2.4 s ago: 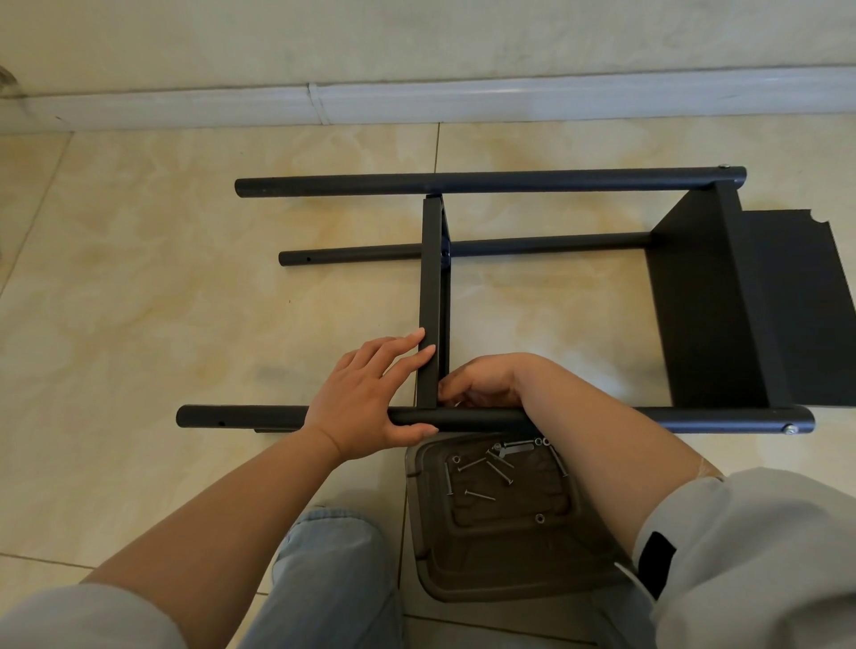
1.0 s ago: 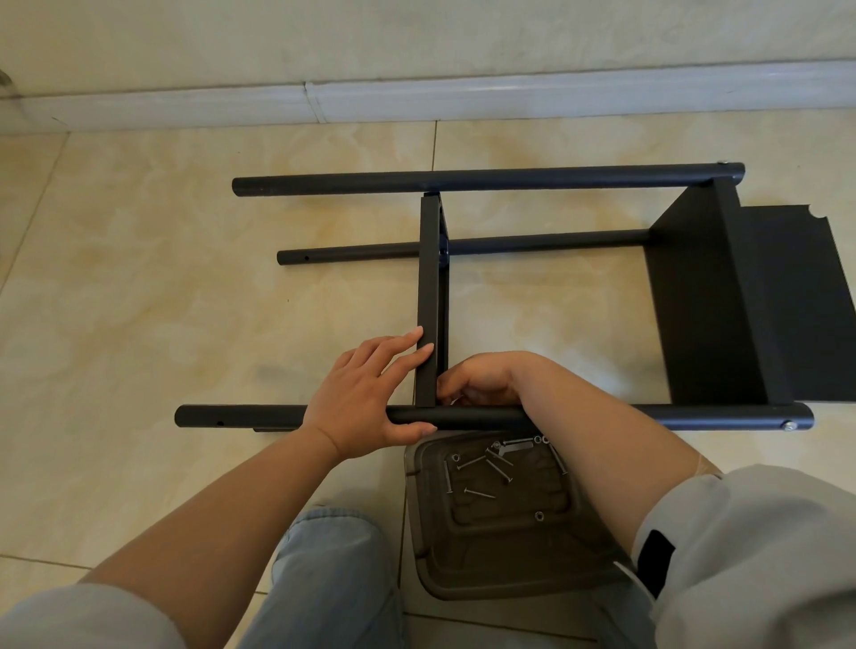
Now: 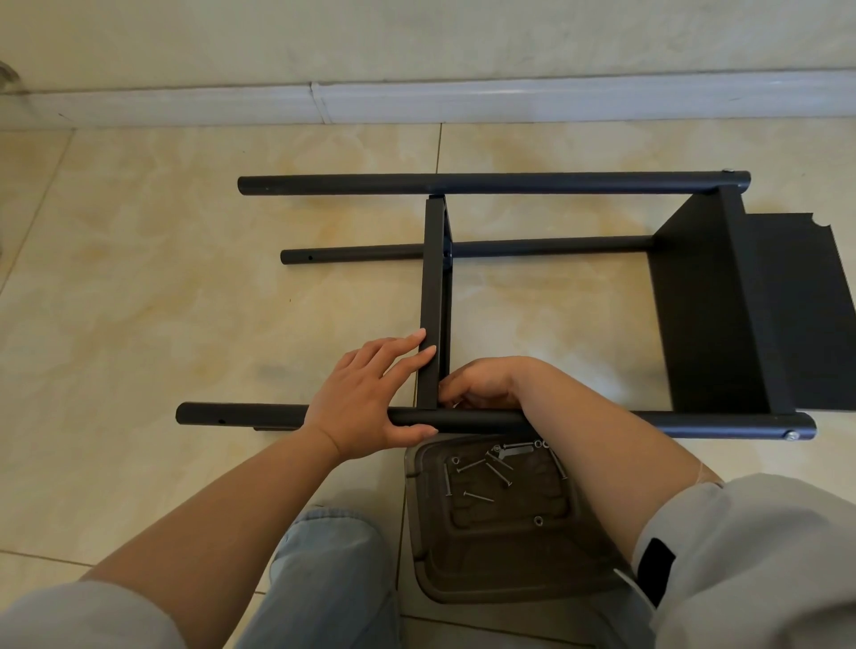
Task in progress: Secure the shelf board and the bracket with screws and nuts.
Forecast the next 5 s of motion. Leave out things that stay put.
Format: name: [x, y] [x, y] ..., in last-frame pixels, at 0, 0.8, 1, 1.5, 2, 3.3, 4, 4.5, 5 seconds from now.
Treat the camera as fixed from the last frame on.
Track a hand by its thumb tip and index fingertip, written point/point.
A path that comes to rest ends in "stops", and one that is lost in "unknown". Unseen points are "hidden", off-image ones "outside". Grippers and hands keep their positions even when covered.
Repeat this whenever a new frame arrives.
black metal shelf rack: [436, 300] [437, 300] [436, 299] [437, 299] [438, 300] [438, 303] [435, 307] [432, 306] [422, 241]
left hand: [435, 421]/[429, 343] [435, 420]/[429, 344] [436, 421]/[429, 343] [437, 420]/[431, 343] [436, 420]/[431, 343] [447, 248]/[415, 243] [444, 223]/[419, 244] [439, 222]/[421, 242] [420, 158]/[407, 172]
right hand: [431, 399]/[428, 412] [433, 398]/[423, 408] [435, 400]/[434, 409] [432, 397]/[430, 408] [435, 400]/[428, 407] [530, 214]/[522, 219] [509, 185]/[513, 172] [504, 181]/[506, 175] [506, 100]/[513, 74]

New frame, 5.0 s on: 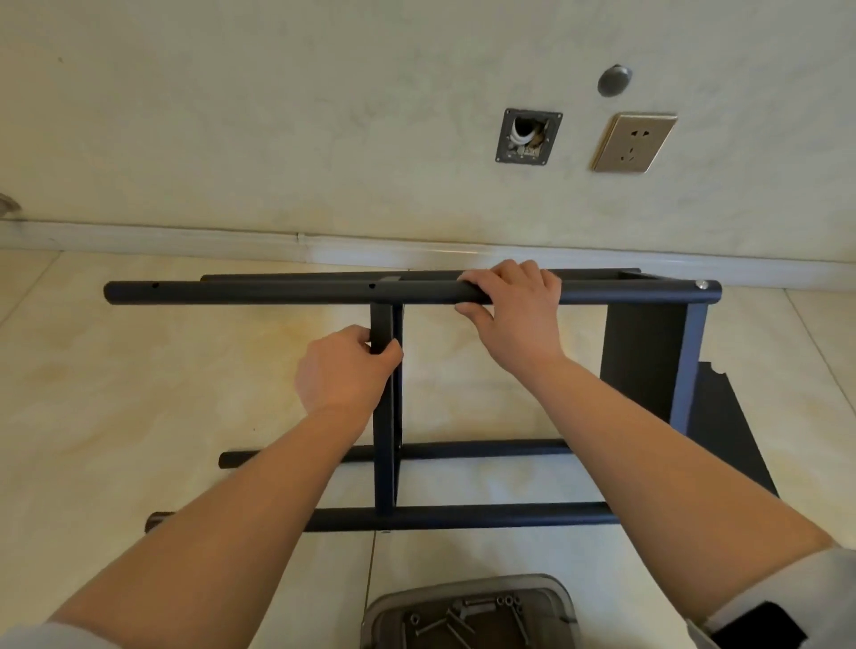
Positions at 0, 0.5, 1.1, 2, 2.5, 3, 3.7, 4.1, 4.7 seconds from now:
black metal shelf rack: [389, 401] [385, 454] [411, 498] [424, 500] [434, 503] [439, 502] stops
left hand: [390, 334]/[379, 341] [403, 450]/[375, 461] [377, 515]/[378, 464] [408, 537]/[410, 453] [423, 537]/[426, 449] [430, 547]/[438, 462] [435, 555]/[446, 466] stops
right hand: [459, 296]/[464, 276] [485, 412]/[478, 377] [523, 511]/[504, 469] [441, 539]/[441, 503] [452, 538]/[463, 516] [453, 549]/[453, 529] [452, 552]/[449, 521] [452, 558]/[456, 529] outside

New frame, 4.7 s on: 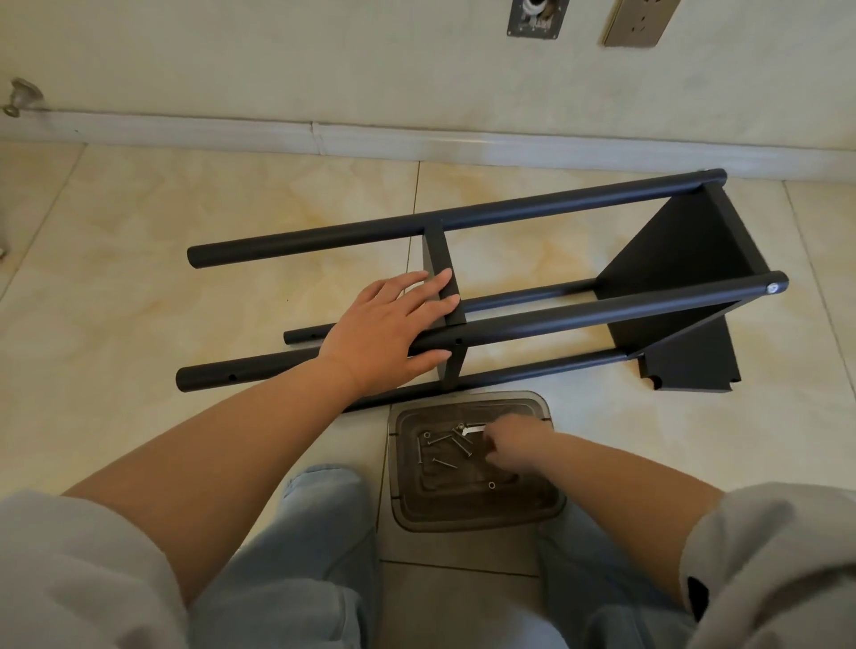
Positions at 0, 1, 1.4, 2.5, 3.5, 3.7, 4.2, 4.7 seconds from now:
silver screw: [463, 440] hidden hidden [458, 354] [453, 347] [456, 345] [463, 341] [465, 337]
right hand: [485, 454]/[483, 440] [459, 453]/[464, 449] [445, 445]/[449, 445] [451, 364]/[438, 355] [455, 332]/[443, 336] [455, 334]/[458, 319] [458, 358]/[475, 353] [462, 353]/[478, 345]

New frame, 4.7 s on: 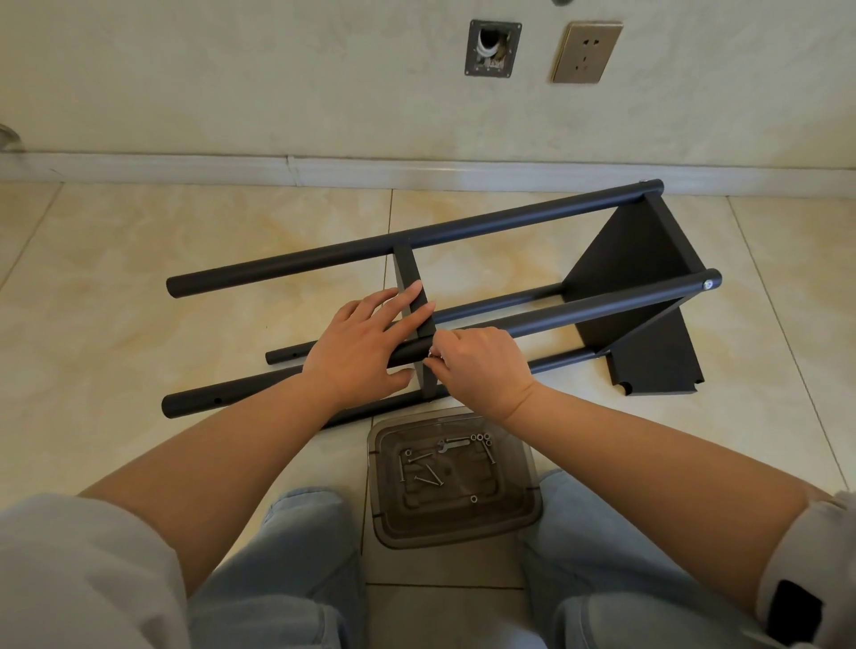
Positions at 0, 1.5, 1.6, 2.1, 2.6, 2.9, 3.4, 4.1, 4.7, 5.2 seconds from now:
left hand: [420, 363]/[434, 293] [420, 364]/[428, 293] [422, 365]/[428, 293] [425, 363]/[431, 292] [422, 369]/[432, 294] [422, 370]/[433, 294] [425, 374]/[431, 306] [434, 356]/[429, 315] stops
right hand: [431, 368]/[446, 360] [417, 348]/[446, 333] [416, 348]/[445, 336] [416, 348]/[446, 336] [413, 340]/[441, 327] [412, 342]/[436, 337] [409, 357]/[439, 350] [443, 459]/[445, 453] [467, 480]/[460, 479] [463, 483]/[462, 488]

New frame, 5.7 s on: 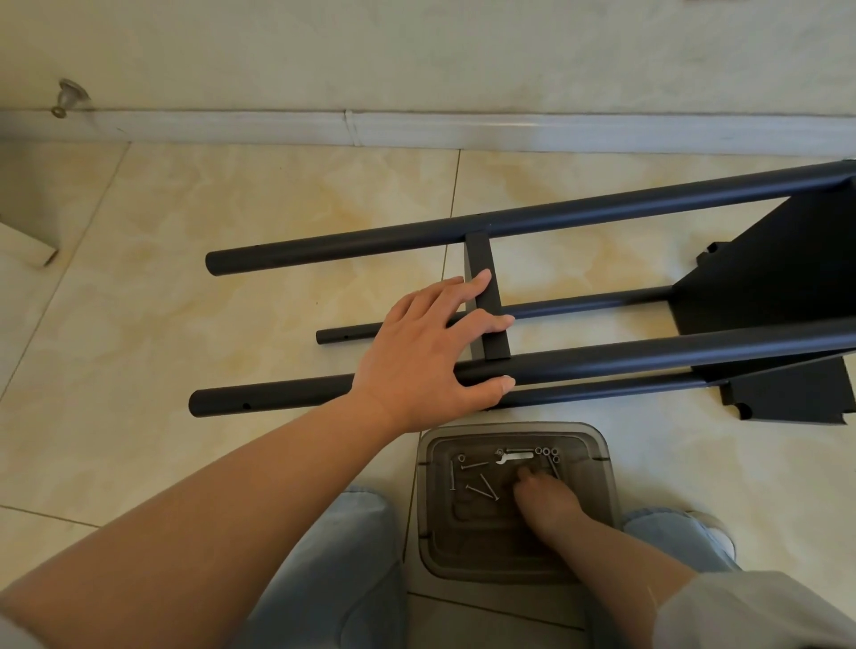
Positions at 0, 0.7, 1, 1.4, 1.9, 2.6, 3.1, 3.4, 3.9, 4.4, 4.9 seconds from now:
black metal shelf rack: [488, 316] [489, 318] [488, 323] [482, 332] [463, 346] [462, 340] stops
small silver nut: hidden hidden hidden [540, 339] [494, 387] [480, 369] hidden hidden hidden hidden hidden
left hand: [512, 373]/[508, 314] [513, 375]/[511, 313] [518, 381]/[504, 286] [505, 381]/[484, 281] [466, 417]/[463, 310] stops
right hand: [529, 491]/[520, 482] [512, 491]/[502, 485] [491, 404]/[463, 384] [544, 343]/[532, 332] [500, 381]/[487, 380] [479, 364]/[479, 374] [457, 378]/[467, 388] [459, 378]/[465, 390] [461, 377]/[451, 386] [460, 380]/[460, 393] [460, 383]/[454, 390]

